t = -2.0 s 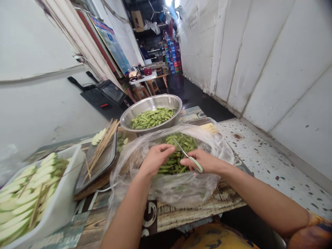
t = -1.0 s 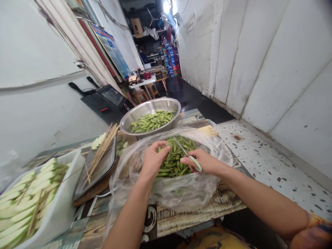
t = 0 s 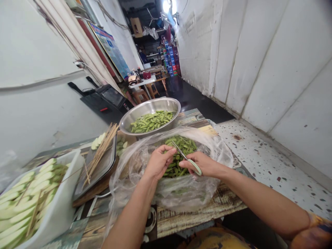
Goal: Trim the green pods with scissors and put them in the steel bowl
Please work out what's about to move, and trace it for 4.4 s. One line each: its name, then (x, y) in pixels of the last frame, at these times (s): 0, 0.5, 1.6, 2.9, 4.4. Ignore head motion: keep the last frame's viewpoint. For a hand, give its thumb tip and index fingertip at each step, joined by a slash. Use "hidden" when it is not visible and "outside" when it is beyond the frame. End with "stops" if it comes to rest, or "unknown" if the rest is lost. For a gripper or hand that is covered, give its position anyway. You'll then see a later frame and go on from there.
scissors with pale green handles: (186, 158) (190, 152) (187, 160) (186, 160) (190, 152)
left hand: (178, 150)/(172, 152) (180, 158)/(179, 160) (175, 152)/(174, 154) (173, 147)/(170, 150) (176, 163)/(173, 163)
right hand: (179, 167)/(190, 173) (180, 157)/(189, 163) (180, 168)/(188, 171) (178, 167)/(183, 170) (180, 157)/(188, 163)

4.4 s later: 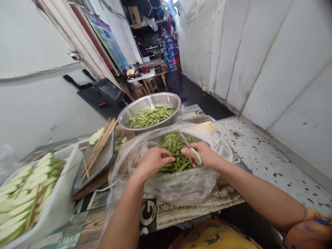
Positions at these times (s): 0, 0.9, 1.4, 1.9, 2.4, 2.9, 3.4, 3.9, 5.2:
scissors with pale green handles: (189, 147) (187, 152) (186, 155) (185, 156) (186, 153) (188, 149) (187, 153) (186, 156) (186, 158)
left hand: (175, 158)/(172, 159) (172, 145)/(166, 155) (176, 150)/(174, 154) (171, 142)/(168, 144) (174, 143)/(171, 146) (165, 165)/(166, 162) (166, 159)/(167, 158) (170, 156)/(166, 157) (173, 154)/(173, 155)
right hand: (179, 152)/(187, 158) (178, 157)/(189, 166) (178, 162)/(190, 168) (177, 162)/(187, 168) (178, 160)/(191, 166) (179, 155)/(190, 160) (178, 159)/(190, 167) (178, 164)/(188, 168) (179, 167)/(190, 168)

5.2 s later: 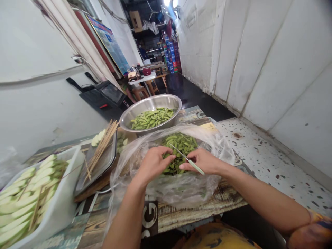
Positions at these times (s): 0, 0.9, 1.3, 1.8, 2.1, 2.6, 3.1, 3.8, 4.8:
scissors with pale green handles: (188, 160) (187, 155) (190, 150) (191, 149) (191, 148) (189, 152) (189, 151) (188, 156) (189, 154)
handful of green pods: hidden (163, 153) (167, 156) (159, 151) (174, 157) (154, 147) (153, 147) (163, 156) (163, 153)
left hand: (175, 155)/(175, 156) (169, 139)/(162, 146) (176, 143)/(171, 150) (163, 142)/(163, 141) (181, 157)/(179, 156) (165, 143)/(165, 144) (164, 140)/(163, 145) (174, 145)/(172, 150) (170, 143)/(167, 144)
right hand: (181, 168)/(192, 170) (180, 159)/(184, 169) (182, 152)/(184, 162) (181, 152)/(186, 159) (182, 152)/(190, 160) (181, 156)/(192, 166) (182, 155)/(191, 165) (180, 161)/(188, 166) (180, 159)/(189, 166)

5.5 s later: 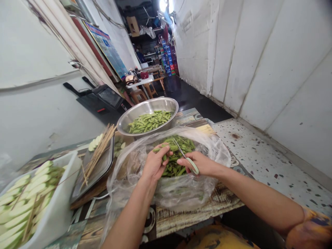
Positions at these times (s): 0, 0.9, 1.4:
scissors with pale green handles: (186, 157) (186, 154) (188, 150)
handful of green pods: (163, 153) (163, 153) (139, 143)
left hand: (172, 146)/(168, 146) (170, 146)/(170, 142) (140, 135)/(138, 135)
right hand: (177, 162)/(187, 170) (178, 160)/(187, 167) (179, 152)/(185, 160)

